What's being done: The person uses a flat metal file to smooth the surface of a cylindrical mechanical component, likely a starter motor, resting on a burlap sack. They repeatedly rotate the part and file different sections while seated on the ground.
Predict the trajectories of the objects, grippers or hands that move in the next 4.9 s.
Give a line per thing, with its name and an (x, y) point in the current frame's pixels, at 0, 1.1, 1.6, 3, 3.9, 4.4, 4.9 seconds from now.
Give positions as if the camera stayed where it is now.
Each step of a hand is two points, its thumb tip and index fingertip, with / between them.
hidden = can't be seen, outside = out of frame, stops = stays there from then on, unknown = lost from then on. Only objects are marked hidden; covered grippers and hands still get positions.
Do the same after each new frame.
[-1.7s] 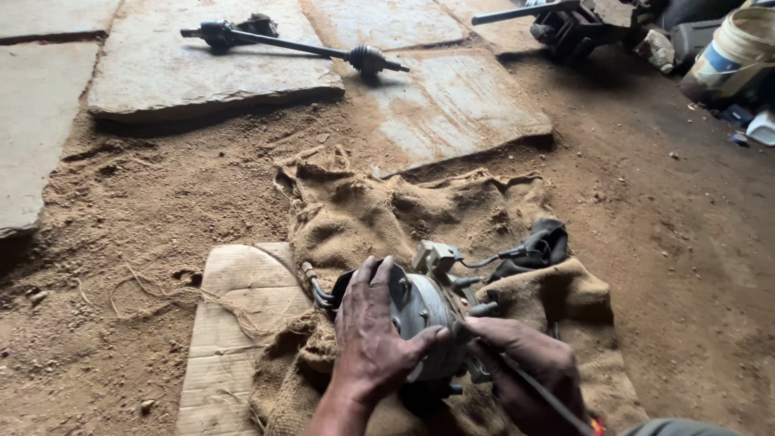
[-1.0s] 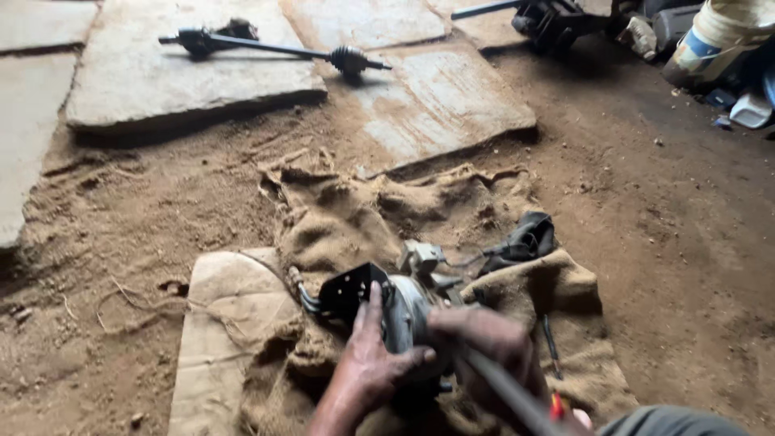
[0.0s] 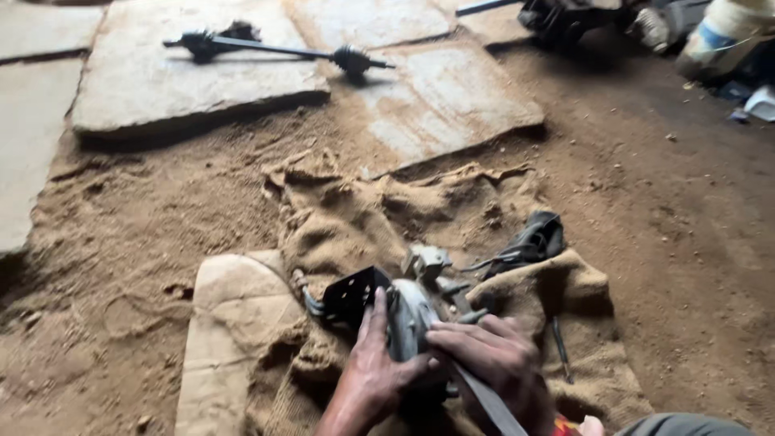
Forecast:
long flat metal file blade: (499, 412) (501, 403) outside outside outside outside (398, 419)
left hand: (435, 361)/(373, 282) (439, 364)/(372, 286) (430, 356)/(372, 287) (425, 359)/(383, 293) (422, 364)/(385, 294) (425, 364)/(388, 296) (408, 348)/(400, 295)
right hand: (438, 352)/(433, 329) (437, 345)/(431, 321) (440, 384)/(432, 340) (431, 388)/(426, 337) (444, 369)/(424, 346) (430, 374)/(424, 326) (408, 351)/(408, 302)

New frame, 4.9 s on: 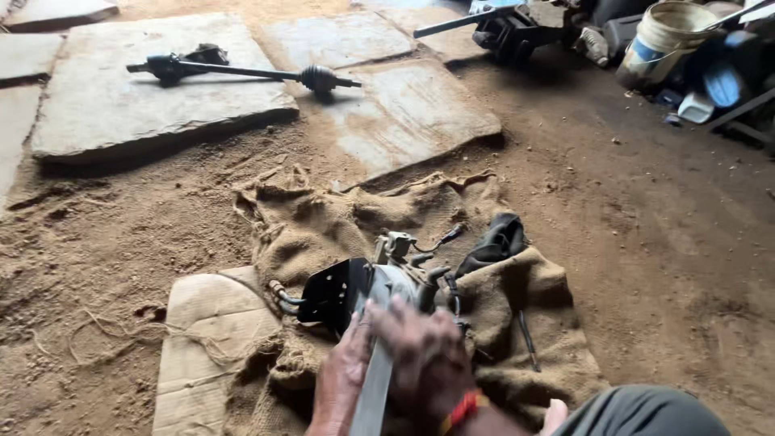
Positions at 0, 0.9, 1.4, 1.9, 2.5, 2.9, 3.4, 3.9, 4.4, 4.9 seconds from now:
long flat metal file blade: (371, 400) (553, 272) (578, 235) (588, 238) (545, 261) (567, 270) (581, 270) (580, 262) (530, 254) (527, 270)
left hand: (382, 342)/(371, 292) (402, 346)/(367, 292) (402, 349)/(367, 292) (401, 346)/(373, 290) (408, 341)/(375, 287) (404, 342)/(370, 290) (398, 338)/(371, 285) (411, 332)/(367, 283) (389, 268)/(357, 251) (390, 263)/(355, 245)
right hand: (377, 336)/(376, 291) (440, 299)/(440, 288) (445, 276)/(441, 276) (456, 276)/(454, 273) (443, 286)/(442, 272) (439, 286)/(440, 277) (442, 279)/(443, 269) (460, 278)/(459, 270) (448, 297)/(449, 282) (442, 283)/(443, 274)

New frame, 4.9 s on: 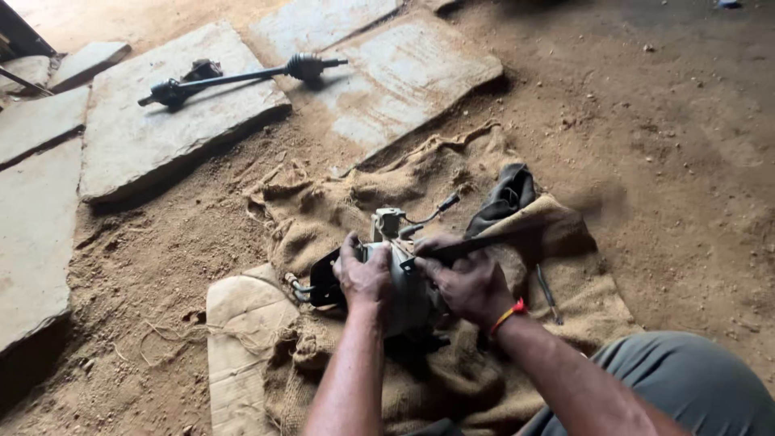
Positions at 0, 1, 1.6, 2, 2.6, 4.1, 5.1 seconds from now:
long flat metal file blade: (509, 231) (533, 252) (500, 298) (476, 333) (537, 283) (508, 178) (491, 185)
cylindrical metal component with black bracket: (397, 289) (401, 275) (400, 278) (402, 308) (400, 297) (392, 306) (393, 310)
left hand: (384, 245)/(351, 233) (385, 244)/(353, 234) (384, 250)/(355, 238) (384, 244)/(354, 235) (380, 246)/(353, 238) (376, 269)/(344, 253) (379, 268)/(344, 252)
right hand: (422, 261)/(421, 252) (433, 290)/(435, 282) (421, 296)/(422, 289) (427, 320)/(426, 308) (429, 283)/(430, 274) (412, 262)/(406, 259) (414, 276)/(411, 269)

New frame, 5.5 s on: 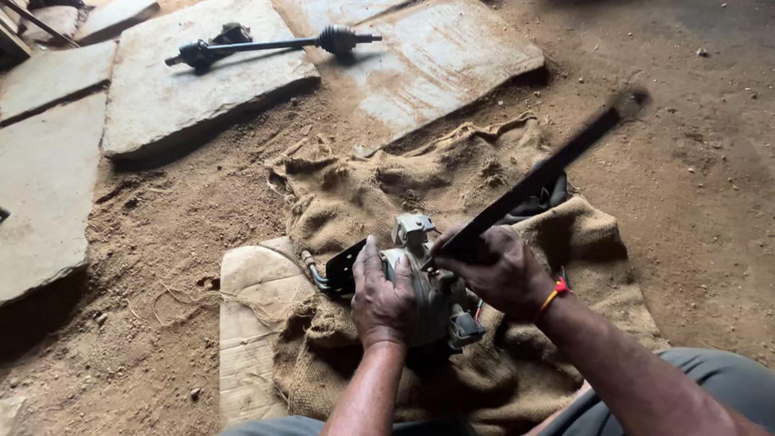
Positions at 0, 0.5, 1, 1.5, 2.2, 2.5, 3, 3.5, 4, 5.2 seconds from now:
long flat metal file blade: (538, 179) (552, 179) (542, 172) (529, 167) (536, 179) (560, 172) (520, 199) (521, 173) (588, 154) (507, 168)
right hand: (443, 273)/(439, 260) (453, 259)/(450, 249) (449, 256)/(444, 250) (457, 262)/(452, 252) (445, 260)/(435, 254) (457, 265)/(445, 253) (453, 281)/(436, 262) (446, 267)/(443, 254) (457, 236)/(453, 234) (429, 247)/(429, 230)

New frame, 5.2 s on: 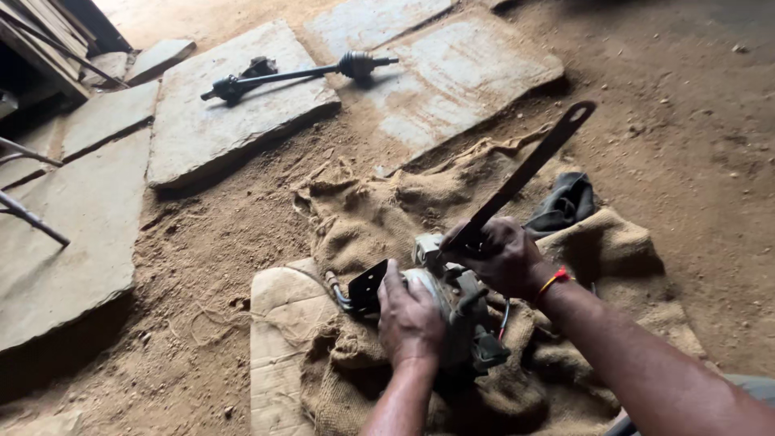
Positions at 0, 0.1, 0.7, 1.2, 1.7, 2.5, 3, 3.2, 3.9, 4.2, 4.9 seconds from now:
long flat metal file blade: (521, 177) (490, 189) (484, 195) (512, 171) (519, 160) (541, 132) (506, 187) (485, 193) (493, 165) (505, 178) (506, 158)
cylindrical metal component with black bracket: (440, 320) (438, 315) (439, 320) (441, 316) (442, 318) (433, 316) (443, 314) (441, 308) (419, 295) stops
left hand: (409, 280)/(384, 260) (408, 279)/(383, 260) (413, 279)/(387, 259) (411, 281)/(384, 259) (413, 277)/(387, 258) (409, 275)/(381, 258) (415, 273)/(391, 257) (414, 268)/(392, 252) (403, 275)/(380, 250) (394, 269)/(384, 251) (390, 265)/(381, 252)
right hand: (444, 259)/(444, 243) (444, 255)/(446, 242) (441, 262)/(439, 253) (444, 257)/(440, 247) (455, 252)/(449, 242) (464, 231)/(462, 221) (448, 258)/(446, 247) (441, 254)/(437, 249) (436, 251)/(428, 242) (445, 243)/(437, 235) (440, 252)/(432, 241)

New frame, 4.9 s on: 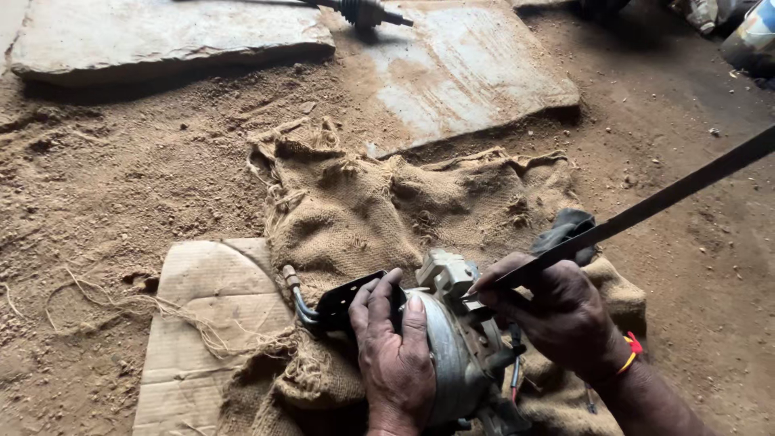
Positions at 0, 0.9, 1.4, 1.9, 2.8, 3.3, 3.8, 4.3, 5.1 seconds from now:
long flat metal file blade: (630, 218) (608, 226) (608, 261) (635, 215) (626, 209) (628, 201) (636, 252) (633, 230) (578, 191)
right hand: (490, 303)/(485, 288) (489, 307)/(484, 288) (482, 306)/(476, 292) (483, 303)/(479, 285) (494, 287)/(491, 272) (480, 288)/(477, 270) (491, 303)/(489, 287) (487, 297)/(487, 285) (557, 284)/(549, 273)

